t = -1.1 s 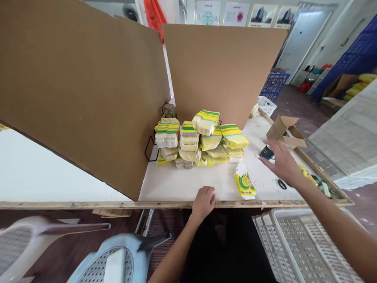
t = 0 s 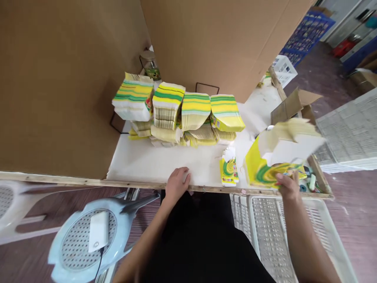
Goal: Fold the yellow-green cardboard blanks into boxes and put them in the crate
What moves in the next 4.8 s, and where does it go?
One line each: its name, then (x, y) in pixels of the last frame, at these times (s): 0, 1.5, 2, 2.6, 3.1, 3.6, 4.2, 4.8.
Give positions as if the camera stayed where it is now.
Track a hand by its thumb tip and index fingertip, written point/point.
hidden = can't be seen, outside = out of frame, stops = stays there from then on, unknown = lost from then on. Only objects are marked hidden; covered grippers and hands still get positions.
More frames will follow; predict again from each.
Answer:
small stack of yellow-green blanks: (229, 167) (229, 167) (223, 167) (222, 167) (222, 169) (223, 170) (222, 166) (222, 166)
black-handled scissors: hidden (269, 166) (274, 172) (254, 189) (228, 197) (228, 193) (256, 165) (253, 167)
left hand: (188, 175)/(189, 172) (213, 165)/(209, 152) (221, 165)/(222, 165) (222, 162)/(222, 164) (222, 162)/(221, 164) (222, 160)/(220, 163) (219, 146)/(215, 150) (208, 149)/(208, 150)

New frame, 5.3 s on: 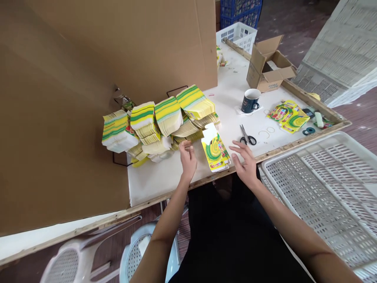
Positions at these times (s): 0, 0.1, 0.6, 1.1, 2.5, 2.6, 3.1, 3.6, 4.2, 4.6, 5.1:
yellow-green cardboard box blank: hidden hidden (217, 149) (229, 146) (225, 157) (224, 157) (223, 162) (221, 166) (231, 170) (237, 183) (239, 183)
left hand: (194, 146)/(192, 141) (201, 151)/(197, 141) (213, 155)/(214, 145) (223, 158)/(222, 143) (222, 176)/(233, 166) (222, 176)/(232, 167) (218, 175)/(230, 165) (220, 176)/(227, 166) (230, 174)/(227, 164) (237, 189)/(231, 175) (239, 190)/(230, 176)
right hand: (233, 155)/(227, 148) (235, 158)/(229, 153) (227, 162)/(224, 162) (235, 152)/(236, 154) (235, 167)/(236, 164) (234, 167)/(235, 164) (237, 169)/(237, 163) (228, 176)/(226, 169) (237, 175)/(238, 166) (242, 178)/(241, 169) (245, 177)/(242, 172)

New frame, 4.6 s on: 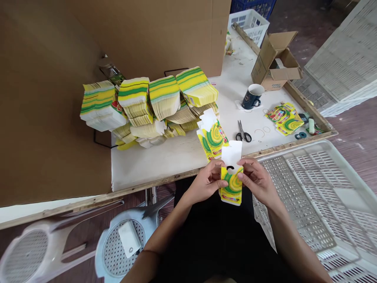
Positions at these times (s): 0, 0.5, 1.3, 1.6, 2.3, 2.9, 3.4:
yellow-green cardboard box blank: (232, 178) (234, 178) (240, 181) (241, 183) (287, 166) (278, 180) (278, 180)
yellow-green cardboard box blank: hidden hidden hidden hidden (214, 137) (222, 145) (220, 156)
left hand: (231, 183)/(226, 169) (233, 185)/(225, 170) (242, 184)/(242, 167) (245, 185)/(239, 164) (230, 167)/(224, 145) (219, 160)/(217, 143) (222, 159)/(222, 152)
right hand: (237, 173)/(237, 164) (241, 172)/(237, 167) (245, 174)/(243, 163) (241, 175)/(241, 164) (286, 162)/(288, 155) (238, 156)/(238, 151) (228, 166)/(229, 167)

